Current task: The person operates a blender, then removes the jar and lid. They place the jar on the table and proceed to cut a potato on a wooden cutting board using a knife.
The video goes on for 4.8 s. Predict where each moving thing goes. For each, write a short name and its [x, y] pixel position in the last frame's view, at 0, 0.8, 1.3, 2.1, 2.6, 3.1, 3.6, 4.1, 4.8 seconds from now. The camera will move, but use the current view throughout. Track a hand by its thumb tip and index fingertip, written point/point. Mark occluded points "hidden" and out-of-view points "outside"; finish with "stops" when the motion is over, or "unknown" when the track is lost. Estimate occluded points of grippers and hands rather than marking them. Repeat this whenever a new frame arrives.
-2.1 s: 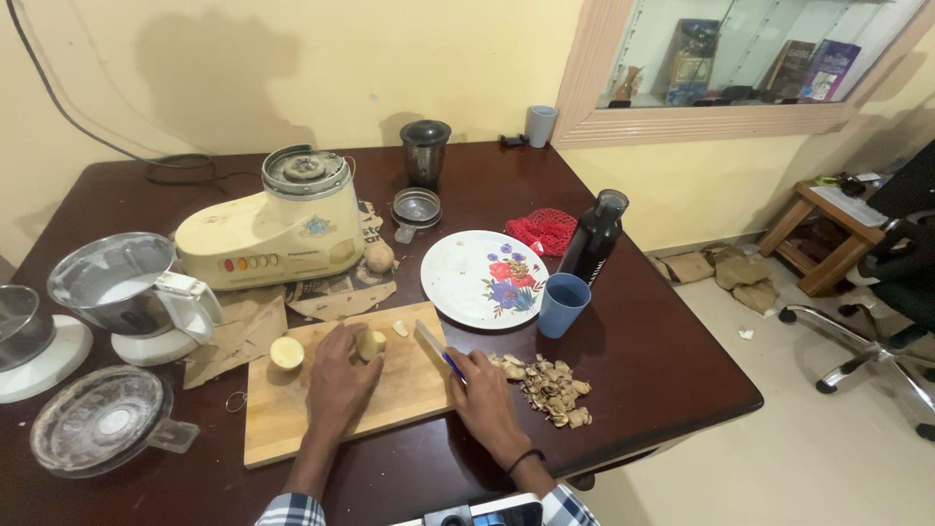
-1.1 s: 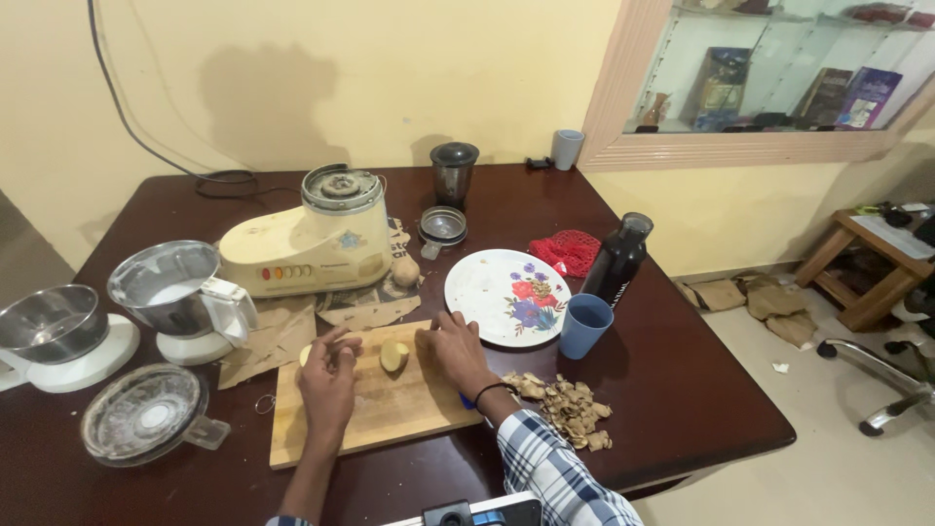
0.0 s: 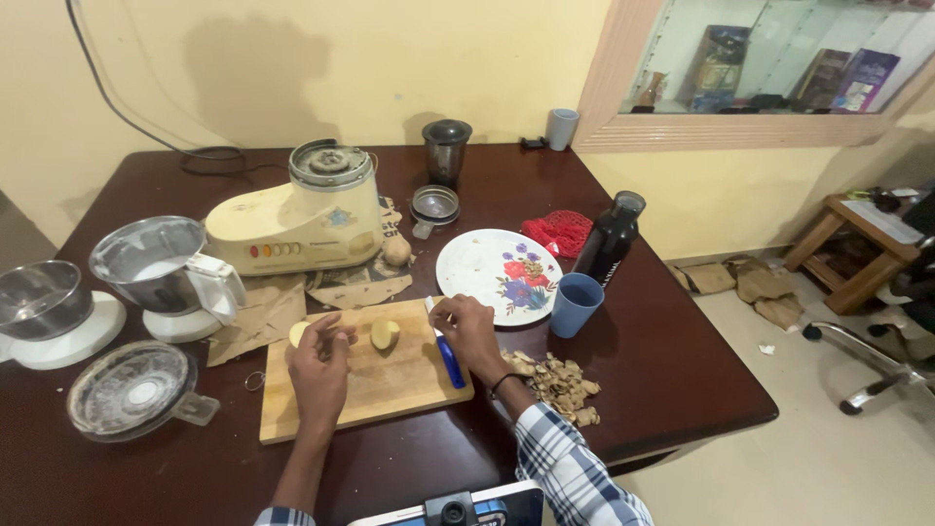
blue-handled knife: [443, 343] [443, 343] [443, 343] [443, 343] [443, 343] [445, 342] [448, 340] [441, 330] [395, 338]
small pale potato slice: hidden [486, 343] [553, 354] hidden hidden hidden hidden hidden hidden
left hand: [341, 336]/[337, 316] [369, 325]/[368, 305] [400, 317]/[410, 295] [370, 329]/[384, 300] [330, 341]/[335, 310] [388, 332]/[350, 315] [400, 348]/[383, 323] [393, 346]/[372, 318] [382, 339]/[365, 319]
right hand: [433, 323]/[434, 319] [487, 342]/[485, 327] [556, 353]/[560, 351] [543, 365]/[545, 362] [469, 340]/[473, 336] [442, 356]/[455, 350] [449, 359]/[457, 353] [445, 350]/[446, 333] [429, 386]/[407, 345]

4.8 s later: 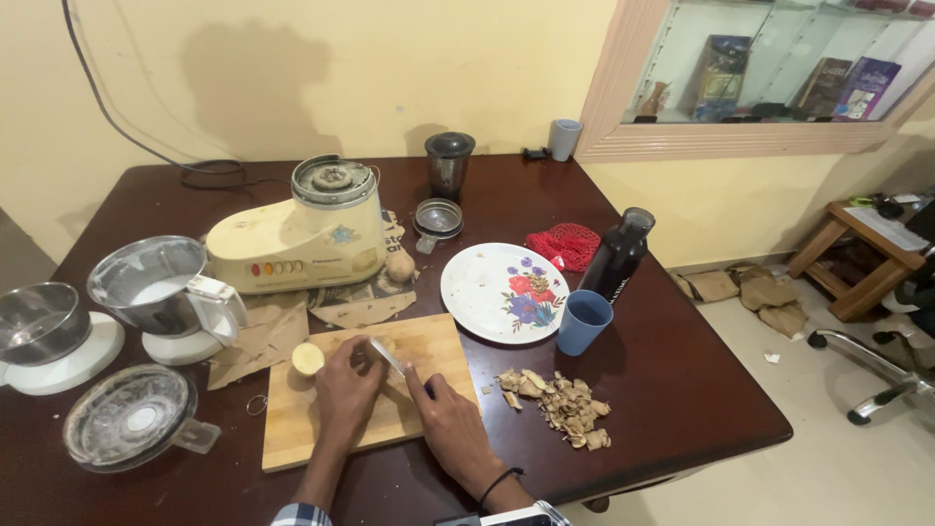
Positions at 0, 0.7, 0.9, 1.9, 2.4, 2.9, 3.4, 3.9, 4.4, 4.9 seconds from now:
blue-handled knife: [399, 367] [412, 364] [416, 361] [410, 374] [395, 377] [391, 368] [391, 368] [396, 381] [389, 367] [400, 395]
right hand: [432, 407]/[410, 365] [429, 403]/[418, 359] [427, 382]/[427, 352] [429, 410]/[419, 371] [418, 421]/[407, 379] [409, 415]/[405, 372] [398, 410]/[402, 373] [405, 421]/[407, 382] [393, 399]/[397, 377] [415, 433]/[413, 406]

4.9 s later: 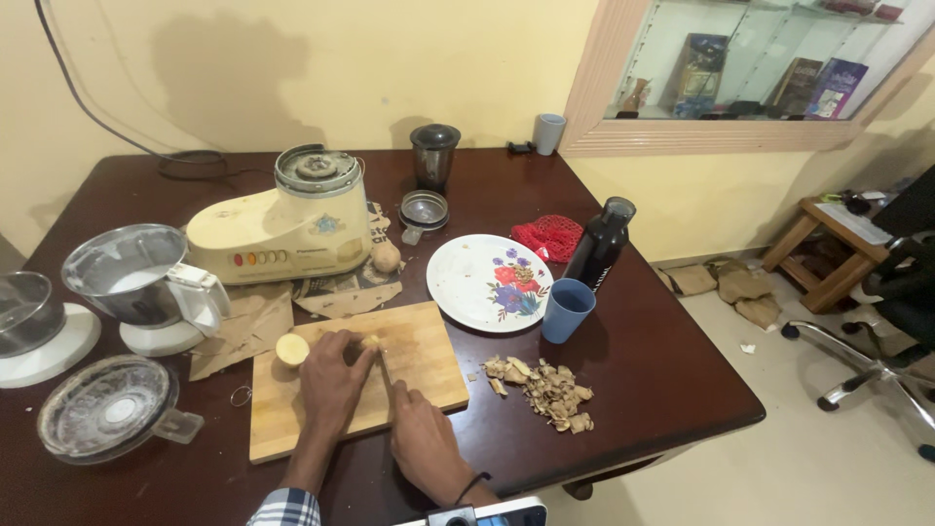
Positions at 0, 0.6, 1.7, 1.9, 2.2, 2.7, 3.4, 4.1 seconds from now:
blue-handled knife: [387, 380] [420, 355] [405, 344] [410, 347] [422, 355] stops
thin brown potato peel: hidden hidden [368, 326] [369, 325] [382, 322] [410, 338] [534, 345] hidden
left hand: [374, 349]/[357, 341] [371, 336]/[364, 327] [363, 334]/[366, 335] [367, 328]/[371, 330] [372, 327]/[376, 325] [400, 339]/[401, 324] [394, 329]/[395, 313] [392, 323]/[392, 305]
right hand: [403, 417]/[400, 392] [441, 394]/[430, 351] [414, 370]/[410, 340] [413, 369]/[415, 343] [447, 341]/[446, 318] [425, 341]/[417, 339] [546, 348]/[547, 350] [526, 363]/[529, 361]

